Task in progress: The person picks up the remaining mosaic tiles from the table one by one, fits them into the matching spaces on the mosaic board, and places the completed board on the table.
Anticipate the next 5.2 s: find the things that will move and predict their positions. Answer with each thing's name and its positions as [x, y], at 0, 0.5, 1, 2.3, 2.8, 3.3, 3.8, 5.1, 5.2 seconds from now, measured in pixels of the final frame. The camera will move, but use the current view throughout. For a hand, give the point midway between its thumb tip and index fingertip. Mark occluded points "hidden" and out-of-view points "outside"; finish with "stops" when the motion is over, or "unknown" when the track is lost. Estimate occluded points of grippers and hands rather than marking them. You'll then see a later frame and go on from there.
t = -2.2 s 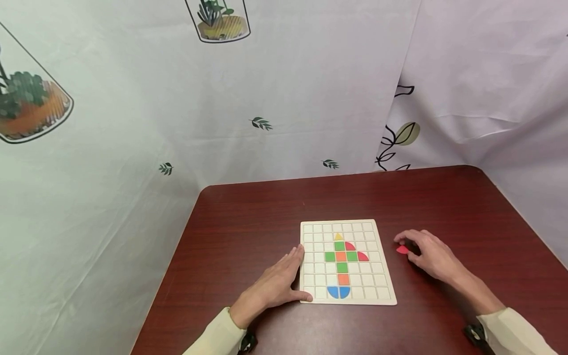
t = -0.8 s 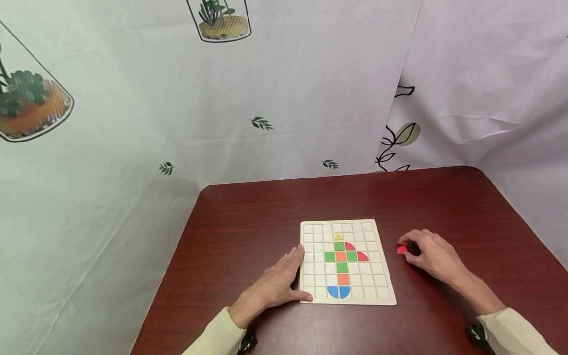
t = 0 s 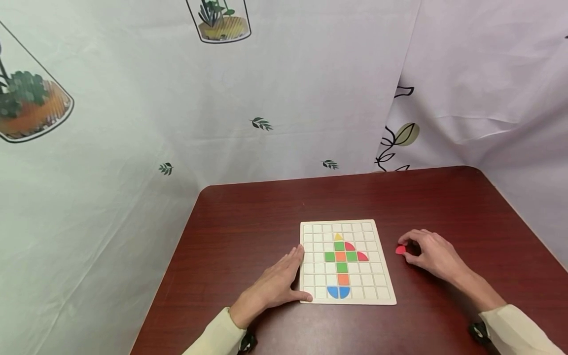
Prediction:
red quarter-circle tile: [401, 250] [400, 252] [400, 250] [351, 233] [334, 241] [329, 247] stops
right hand: [402, 251] [400, 253] [399, 251] [350, 239] [331, 245] [326, 251] [326, 252] [358, 231] [365, 230]

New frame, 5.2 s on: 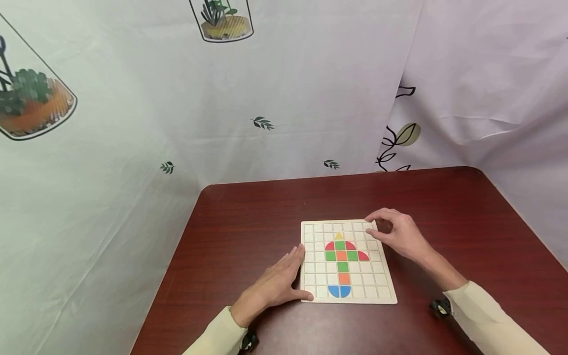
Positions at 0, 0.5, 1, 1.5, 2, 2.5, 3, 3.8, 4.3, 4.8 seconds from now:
right hand: [366, 229] [394, 230] [413, 244] [424, 258] [430, 261] [426, 264] [420, 260] [427, 265] [419, 261] [419, 262]

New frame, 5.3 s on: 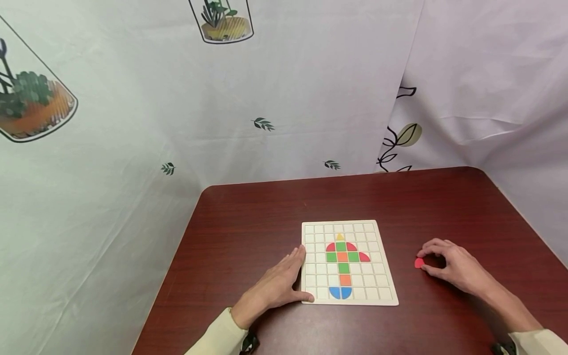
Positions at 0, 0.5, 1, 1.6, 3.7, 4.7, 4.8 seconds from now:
red quarter-circle tile: [419, 262] [419, 263] [418, 263] [419, 263] [368, 236] [326, 252] [323, 254]
right hand: [420, 266] [422, 268] [422, 267] [421, 269] [369, 240] [325, 256] [323, 258]

